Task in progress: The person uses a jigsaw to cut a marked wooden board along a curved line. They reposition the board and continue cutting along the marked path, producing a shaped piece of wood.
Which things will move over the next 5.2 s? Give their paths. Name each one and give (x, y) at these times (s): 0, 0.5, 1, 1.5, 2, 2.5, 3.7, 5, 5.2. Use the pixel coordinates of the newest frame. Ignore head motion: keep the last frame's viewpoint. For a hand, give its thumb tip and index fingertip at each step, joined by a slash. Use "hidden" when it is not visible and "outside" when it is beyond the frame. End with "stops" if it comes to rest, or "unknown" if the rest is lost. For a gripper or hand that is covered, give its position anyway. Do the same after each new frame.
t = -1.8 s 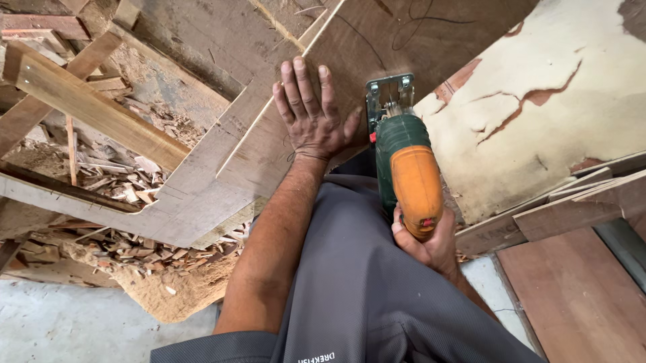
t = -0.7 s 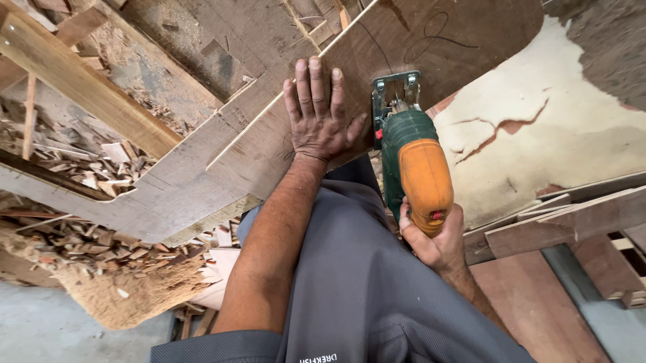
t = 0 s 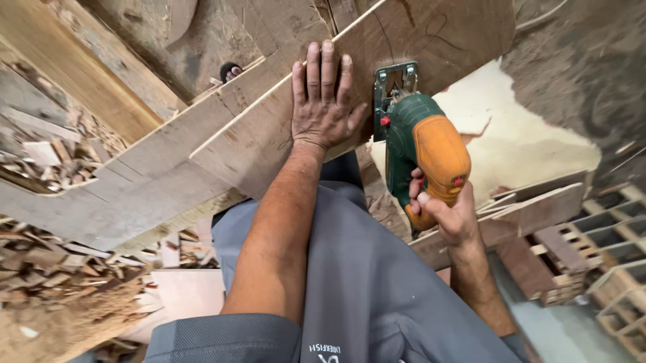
green and orange jigsaw: (424, 146) (422, 144) (420, 145) (422, 142) (424, 136) (428, 130) (433, 112) (436, 95) (435, 93)
long plywood board marked L: (361, 76) (359, 79) (359, 80) (360, 77) (360, 76) (360, 76) (361, 84) stops
left hand: (364, 102)/(347, 55) (366, 106)/(347, 60) (363, 107)/(345, 63) (367, 107)/(345, 66) (367, 108)/(348, 63) (369, 108)/(349, 62) (371, 107)/(352, 60) stops
right hand: (424, 196)/(419, 173) (421, 203)/(422, 177) (420, 202)/(425, 181) (424, 196)/(436, 177) (425, 193)/(426, 177) (432, 189)/(436, 169) (442, 178)/(439, 162) (449, 164)/(442, 144) (449, 162)/(440, 142)

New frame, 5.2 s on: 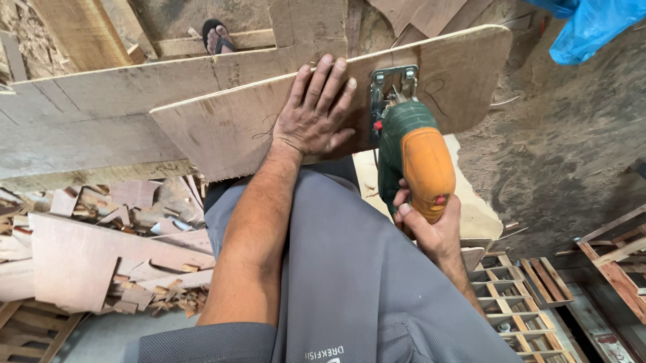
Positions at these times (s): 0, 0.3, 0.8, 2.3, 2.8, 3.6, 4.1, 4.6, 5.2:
green and orange jigsaw: (414, 143) (415, 141) (404, 145) (376, 142) (364, 149) (369, 144) (373, 145) (380, 144) (379, 139)
long plywood board marked L: (348, 109) (346, 106) (335, 106) (301, 110) (292, 103) (307, 102) (300, 108) (294, 110) (293, 108)
left hand: (354, 133)/(353, 79) (354, 146)/(353, 74) (337, 151)/(348, 77) (236, 119)/(154, 96) (177, 93)/(91, 72) (308, 86)/(283, 36) (327, 57)/(280, 4) stops
right hand: (406, 206)/(403, 185) (410, 198)/(408, 178) (398, 196)/(398, 178) (363, 207)/(365, 189) (342, 216)/(348, 195) (362, 209)/(364, 194) (364, 201)/(365, 190) (369, 205)/(373, 194) (372, 202)/(371, 191)

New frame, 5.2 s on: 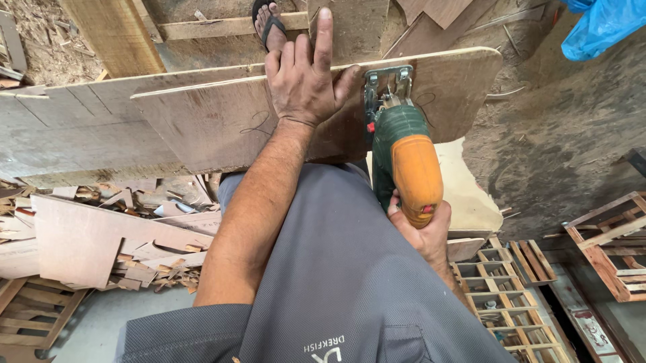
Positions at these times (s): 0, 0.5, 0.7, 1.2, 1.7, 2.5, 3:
green and orange jigsaw: (404, 146) (407, 141) (408, 140) (408, 136) (409, 133) (413, 100) (457, 207)
long plywood board marked L: (323, 116) (323, 113) (322, 115) (315, 115) (315, 116) (251, 119) (257, 114)
left hand: (359, 65)/(323, 18) (361, 65)/(323, 16) (361, 66)/(323, 17) (361, 66)/(322, 16) (361, 69)/(322, 18) (354, 63)/(318, 4) (358, 52)/outside
right hand: (395, 206)/(394, 196) (398, 204)/(396, 193) (398, 202)/(397, 191) (399, 202)/(400, 188) (402, 201)/(400, 188) (399, 177)/(405, 164) (441, 242)/(450, 223)

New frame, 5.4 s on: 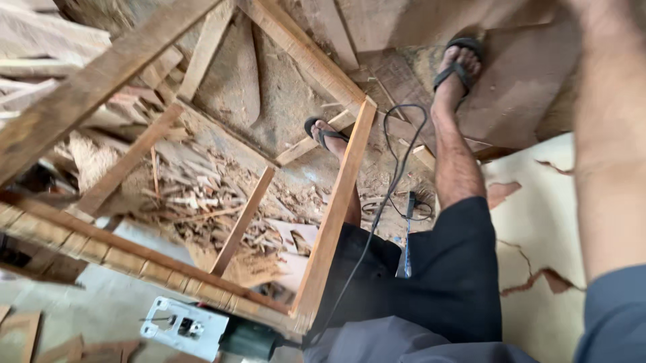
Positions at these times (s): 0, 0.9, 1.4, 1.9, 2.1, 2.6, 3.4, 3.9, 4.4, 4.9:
long plywood board marked L: hidden outside (203, 331) (186, 289) (190, 291) (196, 288) (183, 294) (181, 297) (197, 278) (205, 269)
plywood piece with rounded corners marked R: hidden hidden outside (181, 318) (179, 320) (215, 274) (225, 264) (240, 257) (236, 260) (234, 261)

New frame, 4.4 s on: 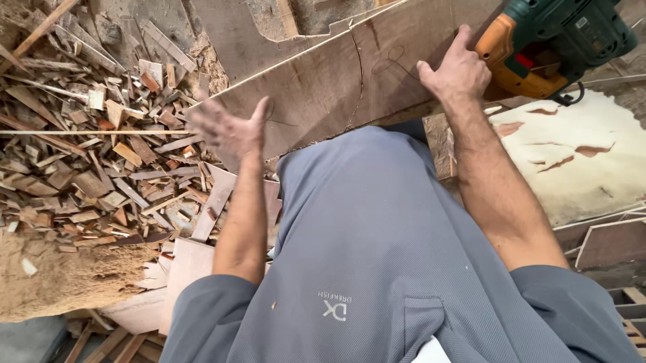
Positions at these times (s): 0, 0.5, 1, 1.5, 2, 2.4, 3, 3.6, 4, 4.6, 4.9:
left hand: (276, 95)/(197, 90) (265, 102)/(192, 91) (265, 104)/(196, 90) (267, 104)/(199, 92) (266, 106)/(198, 90) (279, 96)/(295, 66) (367, 108)/(336, 36) (367, 106)/(338, 34) (366, 107)/(337, 38) (358, 101)/(338, 38) (355, 91)/(339, 35)

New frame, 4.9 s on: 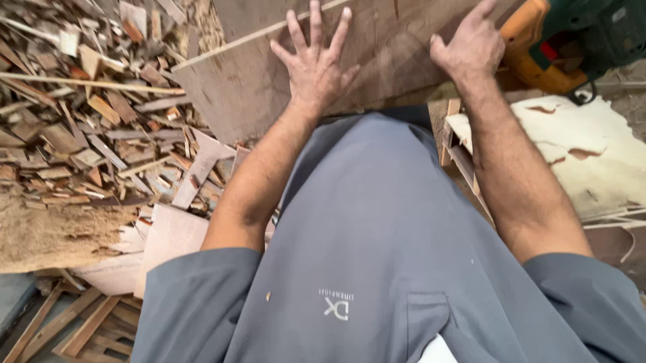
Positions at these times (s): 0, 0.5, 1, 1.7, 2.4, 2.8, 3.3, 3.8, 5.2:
long plywood board marked L: (273, 73) (274, 65) (276, 66) (297, 49) (271, 25) (244, 9) (249, 12) (291, 22) (551, 200)
plywood piece with rounded corners marked R: (419, 45) (421, 37) (426, 35) (426, 35) (426, 35) (404, 36) (435, 31) (431, 46) (554, 268)
left hand: (362, 65)/outside (351, 49)/outside (185, 79)/(200, 102) (206, 46)/(217, 57) (168, 40)/(182, 54) (127, 13)/(138, 38) (134, 7)/(149, 39) (232, 3)/(246, 24) (558, 173)/(543, 175)
right hand: (431, 33)/outside (437, 28)/outside (435, 75)/(471, 44) (432, 75)/(471, 51) (413, 77)/(432, 76) (411, 76)/(431, 77) (445, 63)/(449, 71) (465, 103)/(503, 80) (505, 292)/(510, 269)

